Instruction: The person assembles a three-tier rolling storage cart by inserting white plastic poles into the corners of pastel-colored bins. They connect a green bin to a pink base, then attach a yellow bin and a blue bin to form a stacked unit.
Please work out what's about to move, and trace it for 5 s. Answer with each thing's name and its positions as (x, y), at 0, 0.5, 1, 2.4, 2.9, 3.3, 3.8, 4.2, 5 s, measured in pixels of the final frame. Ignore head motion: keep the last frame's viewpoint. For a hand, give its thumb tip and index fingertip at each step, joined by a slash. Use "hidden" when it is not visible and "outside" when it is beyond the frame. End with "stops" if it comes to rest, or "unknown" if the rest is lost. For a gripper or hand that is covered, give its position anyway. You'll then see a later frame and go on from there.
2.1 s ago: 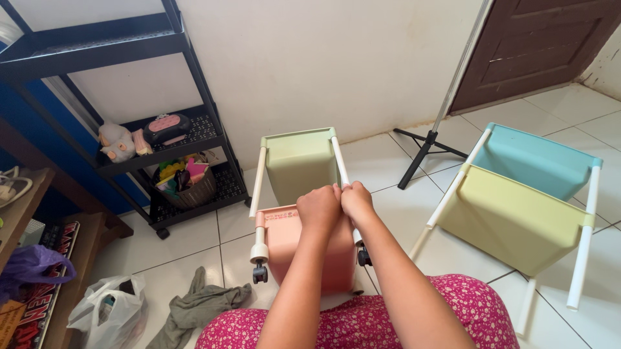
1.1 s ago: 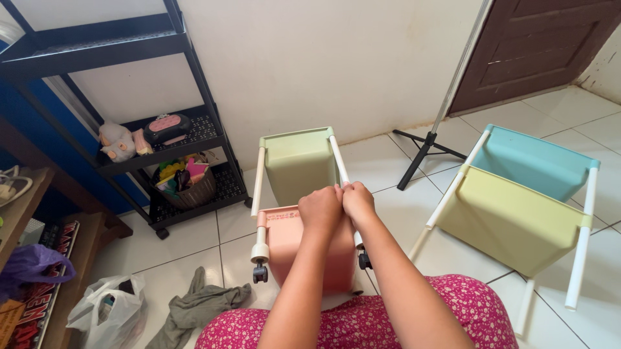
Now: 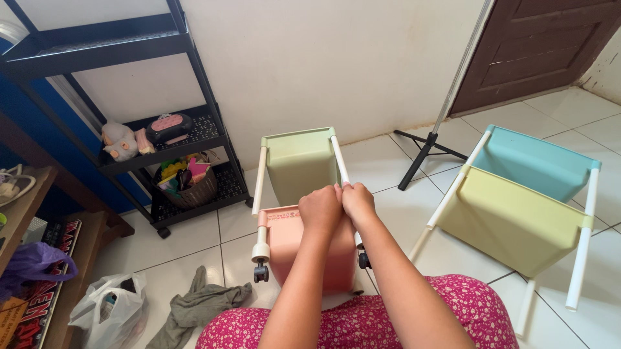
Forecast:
pink bin with caster wheels: (307, 247) (308, 247) (309, 247) (312, 251) (310, 260) stops
pale green bin: (301, 163) (301, 162) (302, 163) (308, 174) (310, 185) stops
white plastic pole: (260, 179) (260, 179) (261, 179) hidden (273, 227) (272, 223) stops
white plastic pole: (341, 165) (342, 164) (342, 164) (259, 172) (257, 194) stops
left hand: (337, 185)/(333, 203) (341, 182)/(335, 188) (349, 192)/(341, 190) (252, 201)/(258, 207) (253, 220)/(259, 228) (254, 218)/(249, 225) stops
right hand: (347, 182)/(345, 193) (351, 177)/(348, 190) (359, 172)/(356, 184) (360, 204)/(372, 204) (365, 205)/(368, 205) (362, 203)/(360, 211) (360, 202)/(361, 211) (361, 205)/(364, 212) (359, 206)/(363, 218)

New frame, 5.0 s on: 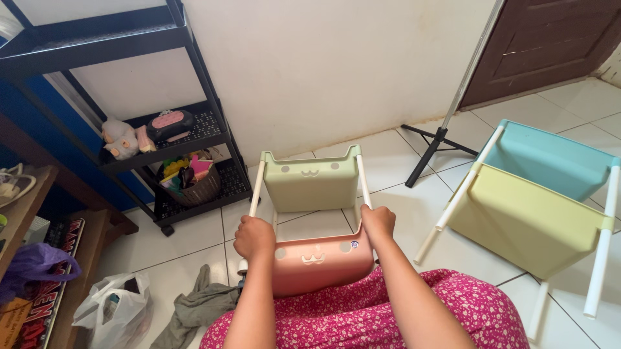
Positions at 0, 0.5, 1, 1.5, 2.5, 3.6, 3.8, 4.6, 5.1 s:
pink bin with caster wheels: (318, 263) (318, 263) (314, 263) (308, 262) (307, 263) (346, 232) (332, 236) (327, 241) (328, 242)
pale green bin: (310, 180) (311, 180) (309, 182) (310, 181) (308, 183) (327, 146) (319, 149) (308, 155) (308, 155)
white plastic pole: (257, 190) (256, 190) (255, 197) (255, 195) (254, 196) (274, 217) hidden hidden hidden
white plastic pole: (364, 182) (363, 181) (361, 181) (362, 180) (361, 182) (312, 149) (287, 156) (272, 165) (272, 165)
white plastic pole: hidden hidden hidden hidden hidden (379, 153) (369, 153) (355, 159) (354, 158)
left hand: (253, 222)/(249, 224) (254, 221)/(249, 224) (288, 208)/(289, 202) (365, 214)/(364, 217) (371, 206)/(363, 215) (323, 173)/(324, 181) (294, 182)/(302, 187) (287, 196)/(280, 197) (281, 189)/(275, 193)
right hand: (365, 205)/(369, 217) (364, 203)/(365, 217) (367, 202)/(368, 209) (374, 203)/(369, 203) (376, 203)/(366, 202) (377, 185)/(386, 181) (358, 188)/(371, 182) (299, 201)/(301, 201) (298, 202)/(299, 199)

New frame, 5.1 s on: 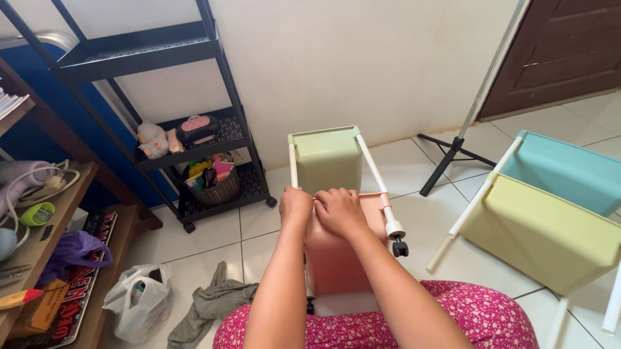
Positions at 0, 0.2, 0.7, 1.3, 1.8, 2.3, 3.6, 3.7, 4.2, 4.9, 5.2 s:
right hand: (316, 202)/(317, 200) (317, 202)/(319, 201) (317, 202)/(319, 203) (315, 204)/(318, 204) (315, 204)/(317, 203) (315, 203)/(317, 203) (316, 203)/(318, 202) (316, 203)/(318, 202) (316, 204)/(318, 203) (375, 183)/(380, 194) (373, 181)/(380, 189)

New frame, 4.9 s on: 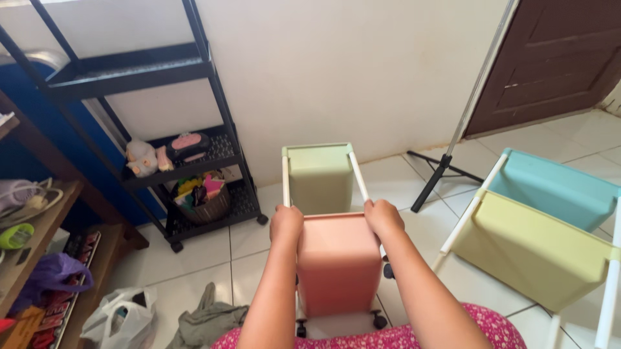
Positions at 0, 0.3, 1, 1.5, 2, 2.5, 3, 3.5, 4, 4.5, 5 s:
pink bin with caster wheels: (338, 262) (339, 262) (339, 265) (340, 267) (341, 267) (340, 268) (308, 265) (247, 248) (226, 260) stops
pale green bin: (319, 177) (319, 178) (318, 148) (336, 114) (337, 107) (324, 113) (364, 90) (403, 95) (360, 182) (340, 213) (340, 227)
white plastic pole: hidden hidden (354, 198) (354, 157) (366, 153) (381, 148) (397, 143) (419, 174) (399, 239) (382, 293) (373, 305)
white plastic pole: hidden hidden (299, 202) hidden hidden hidden (325, 137) (347, 150) (321, 249) (312, 291) (304, 306)
white plastic pole: (286, 183) (285, 184) (281, 169) (284, 166) (285, 175) (280, 174) (303, 142) (328, 132) (305, 201) (291, 228) (298, 216)
white plastic pole: (359, 178) (359, 176) (364, 158) (382, 166) (387, 173) (379, 160) (416, 137) (444, 144) (402, 204) (383, 221) (387, 239)
left hand: (291, 206)/(283, 212) (290, 206)/(284, 212) (287, 200)/(281, 202) (292, 207)/(285, 201) (300, 203)/(288, 195) (307, 203)/(274, 202) (296, 228)/(273, 235) (271, 247)/(267, 240) (273, 268)/(270, 258) (271, 227)/(280, 234) (306, 222)/(292, 201)
right hand: (368, 201)/(374, 211) (366, 198)/(374, 206) (369, 193)/(375, 193) (370, 205)/(378, 191) (373, 202)/(375, 193) (370, 188)/(373, 189) (402, 167)/(399, 173) (426, 175)/(419, 185) (398, 218)/(390, 223) (383, 228)/(374, 235) (383, 242)/(394, 218)

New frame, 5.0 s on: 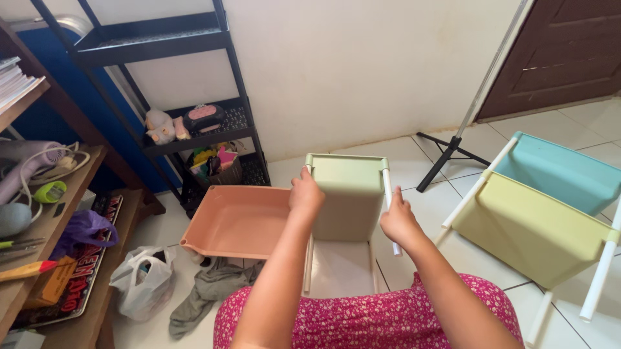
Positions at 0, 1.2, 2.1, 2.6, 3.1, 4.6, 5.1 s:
white plastic pole: (373, 267) (364, 243) stops
white plastic pole: (309, 266) hidden hidden hidden hidden (316, 254) (316, 254)
white plastic pole: (307, 184) hidden (300, 200) (299, 197) (297, 199) (278, 213) (270, 224)
white plastic pole: (390, 209) (383, 188) (385, 212) (389, 215) (392, 220) (284, 209) (270, 218)
left hand: (314, 190)/(302, 169) (310, 180)/(302, 163) (333, 174)/(323, 160) (352, 194)/(323, 158) (352, 195)/(321, 160) (286, 216)/(286, 202) (293, 230)/(285, 220)
right hand: (386, 211)/(398, 190) (355, 191)/(355, 171) (354, 195)/(358, 172) (380, 185)/(395, 184) (368, 196)/(385, 176) (338, 199)/(344, 164) (383, 257)/(399, 243)

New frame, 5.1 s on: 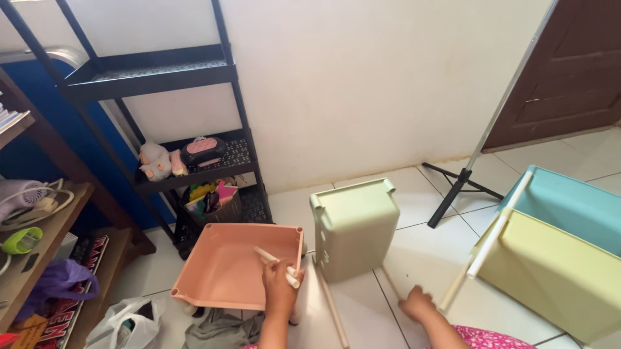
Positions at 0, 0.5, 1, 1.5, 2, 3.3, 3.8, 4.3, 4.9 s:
pale green bin: (354, 230) (354, 230) (347, 213) (346, 208) (351, 210) (373, 234) (370, 246) (361, 246) (359, 246)
white plastic pole: (394, 288) (405, 296) (408, 276) (407, 267) (418, 259) (418, 257) (423, 268) (410, 264) (420, 247)
white plastic pole: (332, 308) (332, 308) (328, 292) (323, 281) (323, 269) (330, 241) (329, 261) (321, 266) (326, 257)
white plastic pole: (277, 269) (280, 271) (282, 270) (269, 271) (278, 273) (266, 274) (258, 292) stops
white plastic pole: (276, 261) (273, 259) (275, 259) (262, 263) (263, 264) (261, 267) (267, 274) stops
left hand: (301, 273)/(292, 262) (306, 277)/(282, 260) (304, 274)/(294, 262) (295, 277)/(283, 263) (310, 280)/(298, 259) (278, 280)/(276, 265) (332, 275)/(314, 254) (321, 279)/(319, 268) (329, 275)/(327, 267)
right hand: (400, 299)/(416, 283) (403, 314)/(404, 300) (392, 285)/(399, 295) (393, 274)/(392, 289) (399, 261)/(390, 266) (397, 260)/(397, 261) (404, 266)/(399, 274) (393, 279)/(394, 270) (396, 261)/(396, 256)

